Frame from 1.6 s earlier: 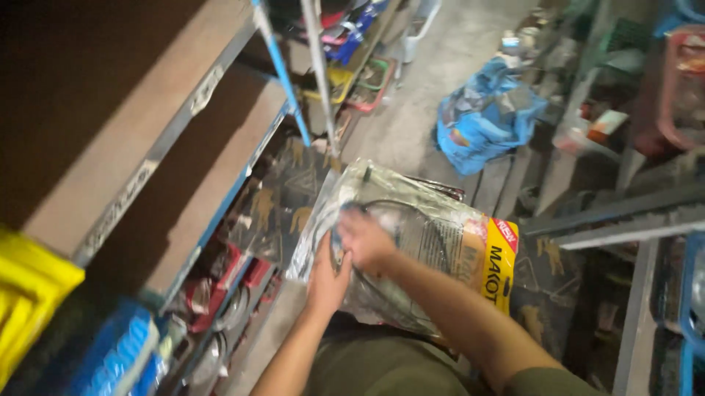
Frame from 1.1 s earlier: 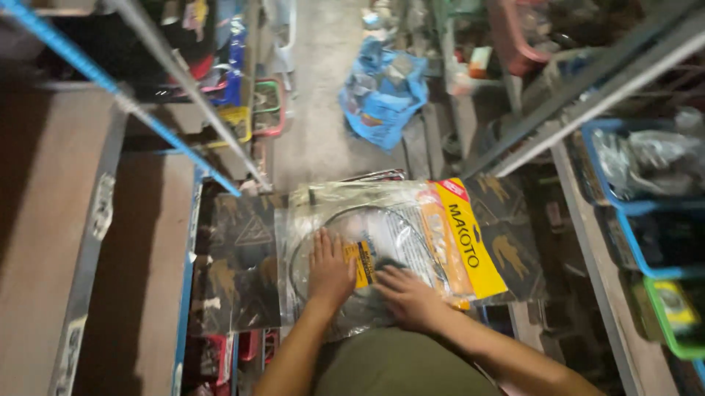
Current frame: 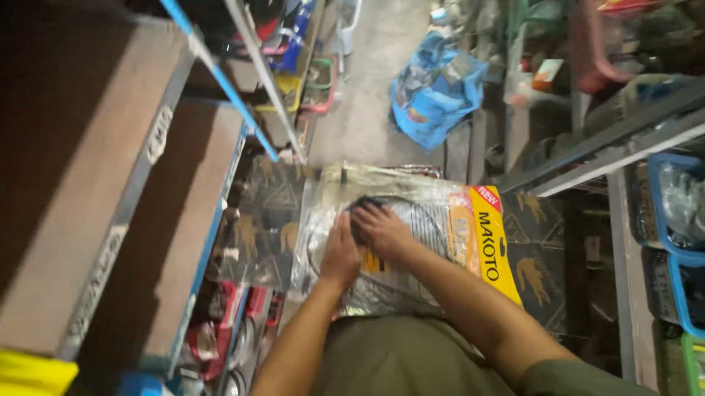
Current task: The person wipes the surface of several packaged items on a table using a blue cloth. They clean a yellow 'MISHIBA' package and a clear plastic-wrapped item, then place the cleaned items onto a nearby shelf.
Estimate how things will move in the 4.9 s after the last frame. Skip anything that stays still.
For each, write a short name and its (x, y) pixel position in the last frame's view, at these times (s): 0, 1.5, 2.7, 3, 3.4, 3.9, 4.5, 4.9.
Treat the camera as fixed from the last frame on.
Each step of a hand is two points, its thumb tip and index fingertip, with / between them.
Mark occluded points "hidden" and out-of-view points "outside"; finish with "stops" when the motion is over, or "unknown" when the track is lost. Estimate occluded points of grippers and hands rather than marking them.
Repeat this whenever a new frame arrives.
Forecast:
blue cloth: (366, 212) (369, 190) (469, 228) (449, 196) (366, 221) (359, 267) (453, 218) (455, 267)
left hand: (361, 244)/(347, 216) (326, 233)/(319, 208) (373, 214)/(361, 190) (347, 239)/(332, 218) (343, 273)/(329, 254) (343, 272)/(335, 262) (359, 252)/(339, 251) (368, 247)/(349, 242)
right hand: (360, 232)/(351, 216) (356, 203)/(358, 183) (469, 225)/(481, 214) (439, 200)/(454, 184) (360, 240)/(356, 219) (365, 289)/(347, 277) (441, 231)/(443, 209) (437, 278)/(452, 258)

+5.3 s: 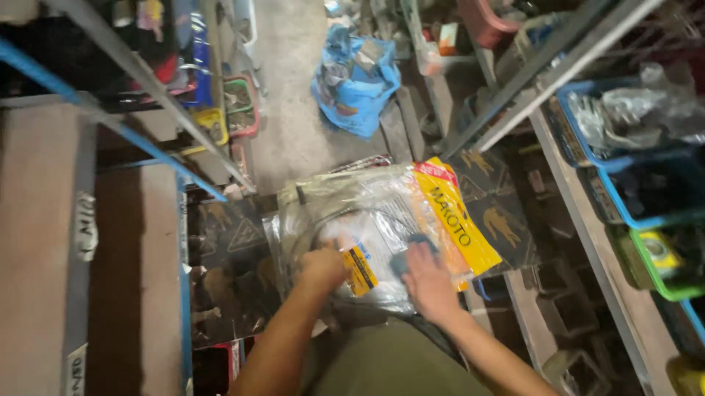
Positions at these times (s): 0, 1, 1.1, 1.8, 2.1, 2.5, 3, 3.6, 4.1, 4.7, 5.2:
blue cloth: (412, 256) (315, 242) (316, 266) (345, 287) (352, 201) (418, 202) (442, 257) (332, 231) (359, 310) (368, 257) (403, 230)
left hand: (346, 268)/(330, 265) (325, 286)/(297, 292) (320, 288)/(297, 292) (325, 283)/(307, 286) (329, 283)/(317, 293) (342, 282)/(324, 289) (351, 280)/(329, 278) (340, 279)/(309, 284) (327, 321)/(300, 330) (301, 291)/(303, 288) (293, 288)/(294, 288)
right hand: (405, 277)/(408, 251) (318, 266)/(306, 248) (318, 289)/(307, 284) (358, 298)/(340, 294) (357, 216)/(346, 198) (414, 210)/(417, 189) (438, 262)/(447, 245) (335, 255)/(325, 233) (381, 327)/(369, 325) (377, 274)/(364, 260) (401, 245)/(399, 222)

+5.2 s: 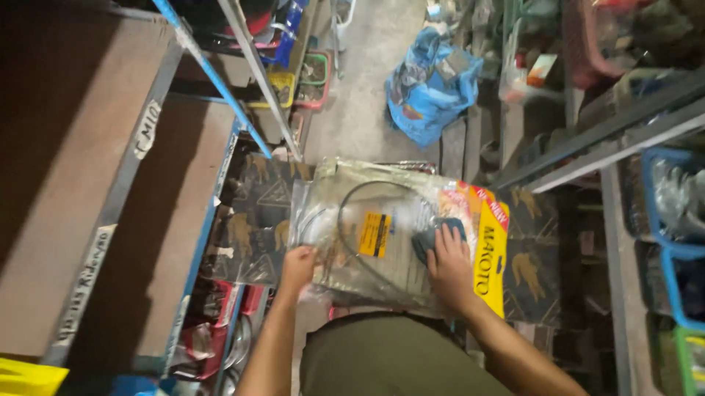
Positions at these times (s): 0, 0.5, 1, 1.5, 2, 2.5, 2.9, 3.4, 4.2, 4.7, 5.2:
blue cloth: (437, 239) (336, 227) (320, 225) (366, 178) (467, 247) (453, 194) (370, 206) (394, 251) (484, 222) (361, 240) (362, 190)
left hand: (316, 254)/(316, 254) (320, 233)/(333, 241) (317, 251)/(324, 251) (308, 260)/(301, 248) (388, 241)/(373, 214) (386, 243)/(370, 219) (352, 216)/(358, 207) (381, 208)/(374, 186) (384, 214)/(376, 190) (356, 225)/(343, 207) (364, 269)/(336, 252)
right hand: (430, 252)/(436, 230) (327, 252)/(321, 231) (319, 248)/(308, 227) (361, 193)/(362, 173) (450, 263)/(458, 241) (435, 204)/(448, 186) (350, 233)/(354, 208) (387, 272)/(382, 253) (469, 217)/(484, 212) (353, 266)/(345, 251) (354, 215)/(354, 187)

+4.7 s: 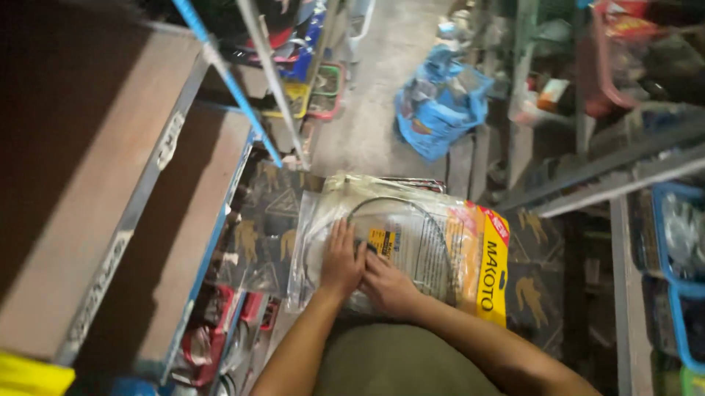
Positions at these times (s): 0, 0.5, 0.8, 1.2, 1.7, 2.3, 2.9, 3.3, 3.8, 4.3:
blue cloth: (369, 260) (372, 209) (372, 230) (368, 269) (359, 190) (384, 252) (466, 218) (371, 195) (411, 266) (471, 225)
left hand: (365, 245)/(353, 226) (372, 290)/(344, 271) (372, 294)/(345, 274) (369, 300)/(341, 279) (358, 297)/(337, 279) (391, 216)/(392, 193) (386, 228)/(393, 209) (351, 220)/(355, 202) (388, 231)/(390, 208) (391, 241)/(382, 210)
right hand: (361, 286)/(353, 271) (364, 235)/(365, 206) (361, 254)/(363, 225) (371, 280)/(356, 266) (354, 198)/(354, 179) (372, 260)/(374, 244) (462, 215)/(485, 205) (358, 203)/(372, 187) (402, 283)/(405, 256) (468, 224)/(484, 210)

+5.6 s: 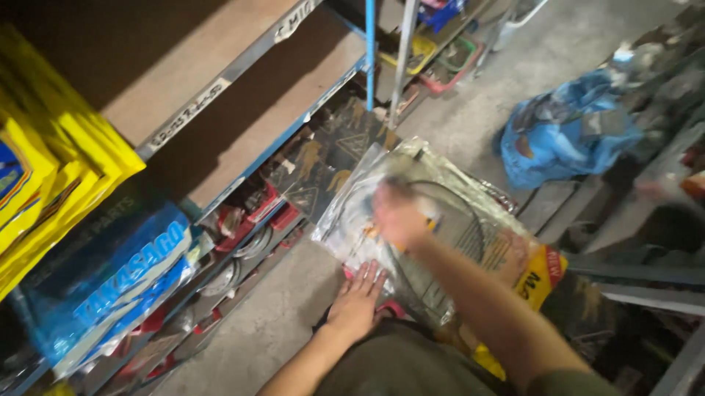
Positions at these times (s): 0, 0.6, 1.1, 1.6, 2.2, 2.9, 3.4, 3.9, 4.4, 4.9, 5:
blue cloth: (391, 194) (441, 194) (517, 300) (444, 263) (520, 290) (417, 211) (516, 254) (435, 257) (493, 233) (432, 249) (441, 254)
left hand: (384, 313)/(381, 270) (412, 258)/(412, 218) (427, 251)/(428, 218) (430, 250)/(432, 217) (420, 245)/(419, 215) (415, 256)/(404, 228) (413, 263)/(402, 236) (419, 231)/(409, 221) (425, 212)/(416, 186) (469, 223)/(478, 198) (465, 225)/(473, 200)
right hand: (376, 217)/(378, 202) (430, 205)/(435, 184) (514, 297)/(533, 295) (421, 265)/(437, 254) (514, 287)/(532, 287) (410, 231)/(410, 210) (505, 258)/(521, 241) (423, 277)/(433, 251) (477, 238)/(493, 226) (417, 259)/(434, 243) (424, 262)/(441, 250)

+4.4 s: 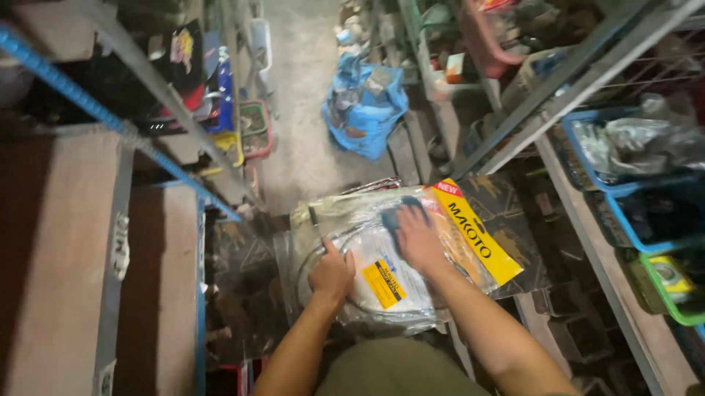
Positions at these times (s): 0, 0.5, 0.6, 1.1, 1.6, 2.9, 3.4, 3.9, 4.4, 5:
blue cloth: (404, 219) (384, 271) (393, 267) (416, 245) (427, 220) hidden hidden (398, 329) stops
clear Makoto cable package with yellow header: (408, 259) (408, 259) (408, 259) (408, 259) (443, 268) (426, 239) (276, 316) outside outside outside
left hand: (350, 255)/(324, 242) (385, 230)/(372, 207) (384, 232)/(371, 212) (374, 242)/(352, 229) (397, 277)/(395, 264) (384, 314)/(380, 294) outside/(306, 381) outside outside outside
right hand: (399, 233)/(399, 214) (382, 293)/(379, 268) (388, 289)/(388, 267) (407, 262)/(408, 243) (422, 221)/(414, 208) (488, 230)/(478, 178) (384, 250)/(356, 195) (299, 320)/(222, 282) (328, 277)/(292, 245) (279, 314)/(260, 301)

